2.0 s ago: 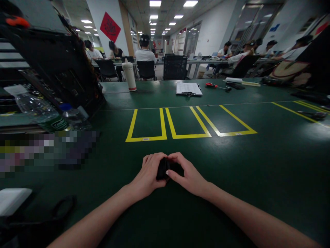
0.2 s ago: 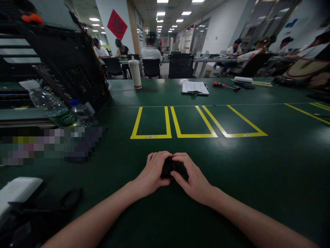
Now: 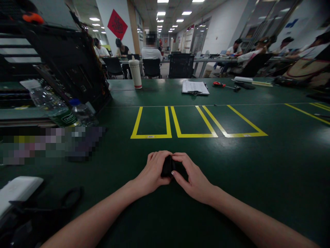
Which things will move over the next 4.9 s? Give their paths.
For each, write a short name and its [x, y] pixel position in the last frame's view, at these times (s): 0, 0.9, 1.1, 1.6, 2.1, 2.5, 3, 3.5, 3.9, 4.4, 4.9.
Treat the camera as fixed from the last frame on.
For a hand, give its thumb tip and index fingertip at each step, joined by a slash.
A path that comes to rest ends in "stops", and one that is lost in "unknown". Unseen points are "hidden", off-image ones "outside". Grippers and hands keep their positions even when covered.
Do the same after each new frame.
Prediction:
right hand: [175, 173]/[171, 159] [176, 173]/[172, 164] [175, 172]/[173, 162] [175, 171]/[173, 163] [175, 171]/[173, 162] [175, 174]/[171, 161] [175, 172]/[172, 157] [176, 171]/[175, 165] [175, 172]/[172, 161] [175, 169]/[172, 160] [176, 173]/[173, 166]

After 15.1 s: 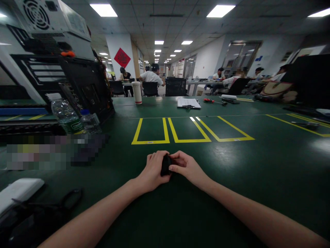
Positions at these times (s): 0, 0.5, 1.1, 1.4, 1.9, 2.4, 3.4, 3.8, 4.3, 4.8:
left hand: [169, 175]/[172, 156] [172, 179]/[175, 152] [172, 179]/[178, 154] [169, 178]/[183, 159] [167, 178]/[177, 156] [169, 178]/[177, 156] [171, 178]/[175, 157] [171, 179]/[175, 157] [173, 180]/[175, 158] [172, 182]/[175, 158]
right hand: [171, 168]/[170, 160] [171, 171]/[169, 159] [171, 174]/[169, 155] [172, 175]/[169, 156] [171, 175]/[170, 162] [172, 175]/[171, 164] [172, 166]/[170, 161] [171, 171]/[171, 164] [171, 171]/[171, 163] [172, 166]/[170, 162]

